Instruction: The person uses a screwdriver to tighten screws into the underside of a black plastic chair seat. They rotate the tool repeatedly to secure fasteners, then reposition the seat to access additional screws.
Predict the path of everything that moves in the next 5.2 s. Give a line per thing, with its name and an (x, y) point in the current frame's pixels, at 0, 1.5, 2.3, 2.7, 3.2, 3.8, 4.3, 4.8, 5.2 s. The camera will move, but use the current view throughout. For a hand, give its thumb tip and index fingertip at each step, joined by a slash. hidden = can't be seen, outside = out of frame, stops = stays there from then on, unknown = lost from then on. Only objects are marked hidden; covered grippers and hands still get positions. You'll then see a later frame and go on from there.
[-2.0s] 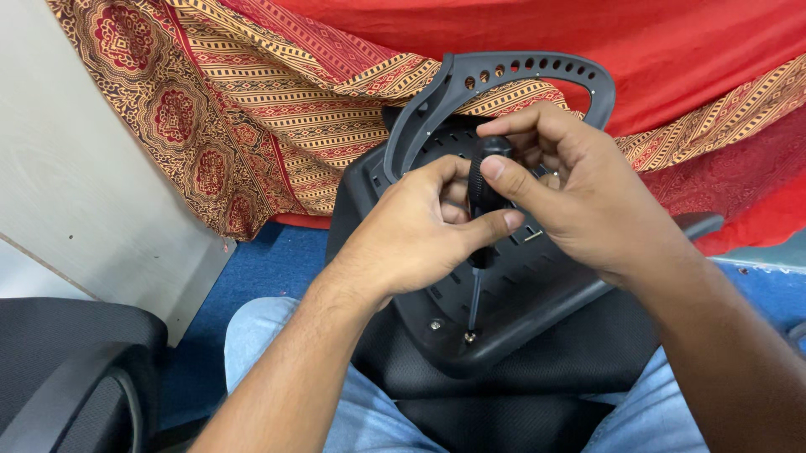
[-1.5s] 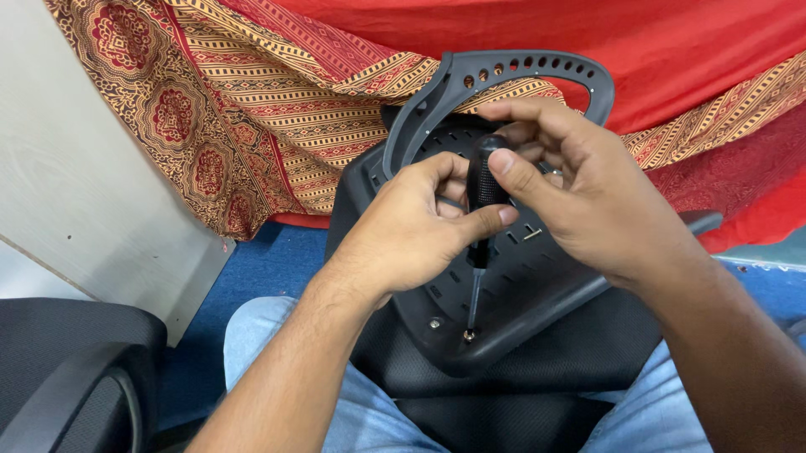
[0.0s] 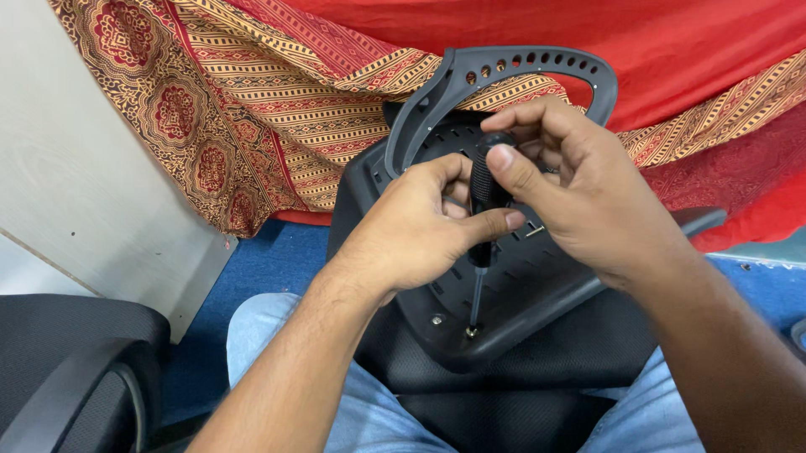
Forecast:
left hand: (522, 227)/(480, 217) (526, 221)/(484, 196) (521, 224)/(487, 208) (518, 218)/(486, 201) (516, 220)/(480, 195) (508, 222)/(486, 210) (514, 230)/(474, 206) (513, 222)/(474, 190) (521, 226)/(485, 194)
right hand: (495, 158)/(487, 129) (494, 162)/(489, 139) (488, 162)/(477, 134) (484, 166)/(476, 130) (485, 165)/(487, 138) (497, 162)/(480, 134) (481, 169)/(482, 142) (489, 164)/(471, 136) (483, 172)/(484, 141)

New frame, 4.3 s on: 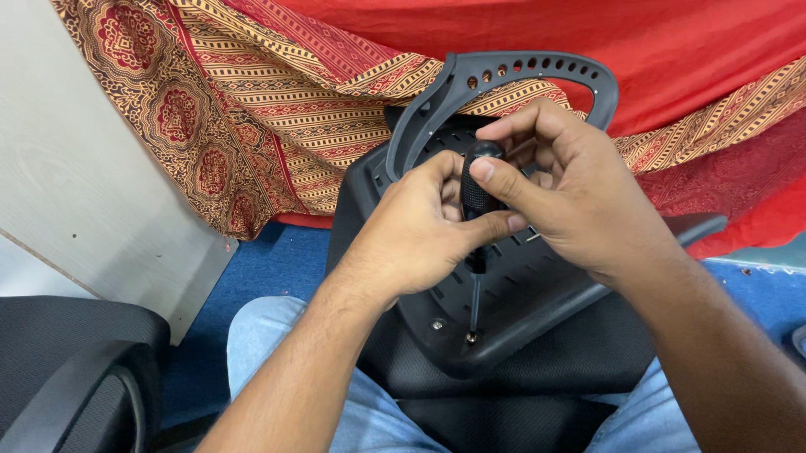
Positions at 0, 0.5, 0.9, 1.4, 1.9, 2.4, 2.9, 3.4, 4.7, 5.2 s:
left hand: (515, 231)/(475, 206) (513, 223)/(474, 191) (522, 226)/(485, 195) (512, 222)/(487, 210) (521, 223)/(489, 195) (514, 215)/(505, 173) (518, 224)/(486, 199) (505, 220)/(490, 202) (524, 218)/(482, 184) (514, 220)/(493, 179)
right hand: (481, 170)/(483, 143) (489, 164)/(471, 136) (483, 172)/(484, 142) (495, 165)/(480, 133) (485, 172)/(493, 138) (499, 160)/(481, 134) (490, 171)/(492, 138) (498, 162)/(480, 132) (490, 162)/(488, 136) (502, 155)/(487, 130)

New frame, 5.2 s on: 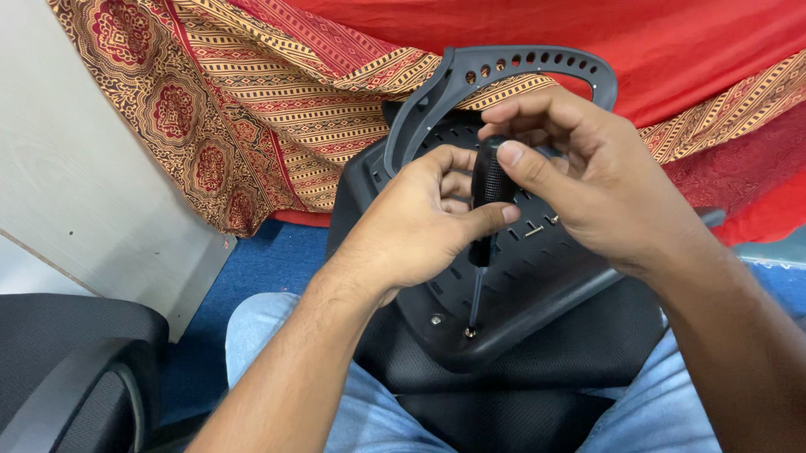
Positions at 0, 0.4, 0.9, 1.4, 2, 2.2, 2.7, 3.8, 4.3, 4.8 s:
left hand: (515, 219)/(494, 178) (530, 228)/(502, 172) (520, 236)/(509, 200) (538, 239)/(498, 192) (518, 232)/(510, 198) (513, 226)/(497, 177) (521, 238)/(497, 205) (508, 224)/(485, 176) (531, 230)/(498, 171) (515, 223)/(504, 183)
right hand: (503, 153)/(487, 128) (494, 170)/(488, 138) (502, 162)/(496, 142) (498, 176)/(504, 151) (511, 171)/(494, 143) (499, 172)/(492, 147) (492, 171)/(499, 142) (509, 152)/(502, 132) (495, 166)/(505, 134) (504, 152)/(500, 127)

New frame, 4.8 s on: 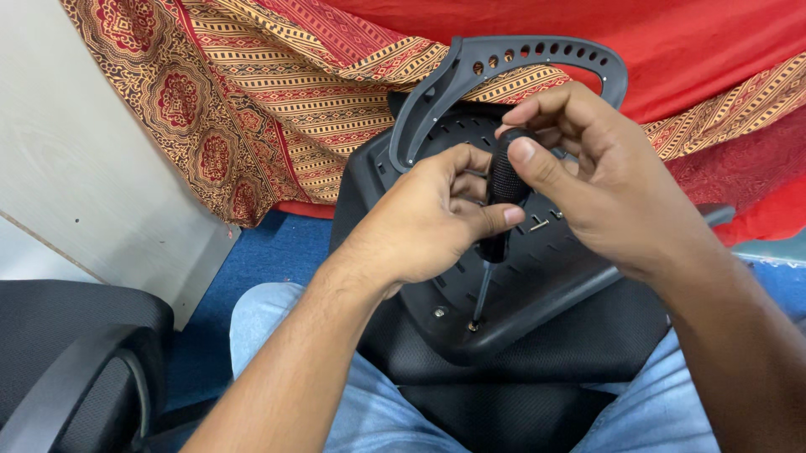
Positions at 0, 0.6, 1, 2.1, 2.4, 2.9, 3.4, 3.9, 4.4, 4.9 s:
left hand: (522, 220)/(511, 179) (539, 234)/(497, 192) (519, 222)/(504, 187) (525, 231)/(513, 197) (533, 234)/(509, 198) (522, 235)/(496, 207) (520, 221)/(516, 184) (532, 228)/(512, 197) (522, 223)/(515, 179) (533, 233)/(504, 195)
right hand: (513, 147)/(509, 121) (497, 166)/(519, 134) (522, 155)/(514, 120) (512, 182)/(490, 140) (505, 177)/(493, 138) (499, 181)/(502, 147) (518, 168)/(504, 135) (520, 164)/(518, 137) (526, 174)/(514, 132) (519, 182)/(515, 136)

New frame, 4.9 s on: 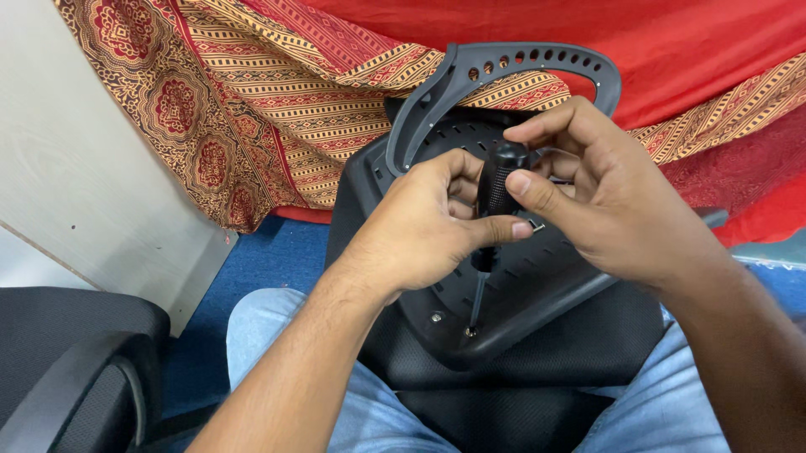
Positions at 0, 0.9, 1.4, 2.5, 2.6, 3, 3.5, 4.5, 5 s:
black-handled screwdriver: (491, 226) (503, 232) (494, 226) (493, 233) (493, 232) (506, 232) (505, 233) (641, 155) (679, 138)
left hand: (528, 235)/(499, 198) (532, 239)/(520, 193) (523, 233)/(508, 191) (516, 243)/(522, 196) (514, 249)/(518, 212) (515, 243)/(529, 213) (507, 240)/(524, 214) (636, 198)/(634, 191) (644, 200)/(645, 216)
right hand: (514, 185)/(510, 140) (509, 192)/(533, 146) (517, 187)/(501, 142) (511, 193)/(494, 146) (513, 196)/(505, 145) (511, 199)/(537, 149) (491, 196)/(535, 147) (694, 86)/(715, 93) (667, 105)/(699, 94)

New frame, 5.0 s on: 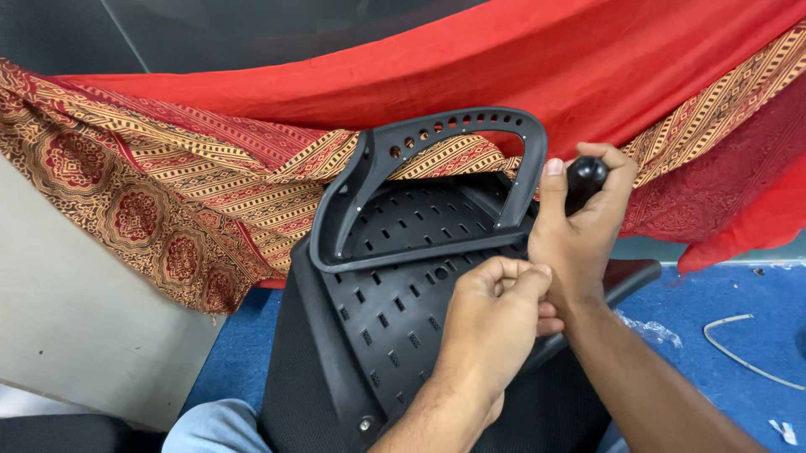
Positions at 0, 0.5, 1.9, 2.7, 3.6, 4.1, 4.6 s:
black-handled screwdriver: (573, 196) (582, 181) (600, 267) (581, 302) (605, 283) (625, 290) (626, 305)
black plastic chair seat with armrest: (435, 307) (435, 307) (442, 318) (415, 323) (425, 325) (434, 310) (437, 303)
left hand: (540, 268)/(548, 281) (560, 279)/(564, 290) (520, 406)/(534, 364) (406, 447)/(469, 395) (380, 452)/(452, 411) (356, 400)/(426, 371) (370, 364)/(419, 346)
right hand: (554, 166)/(581, 153) (548, 164)/(574, 154) (583, 277)/(590, 256) (523, 266)/(543, 283) (541, 266)/(538, 231) (563, 268)/(566, 236) (561, 270)/(584, 249)

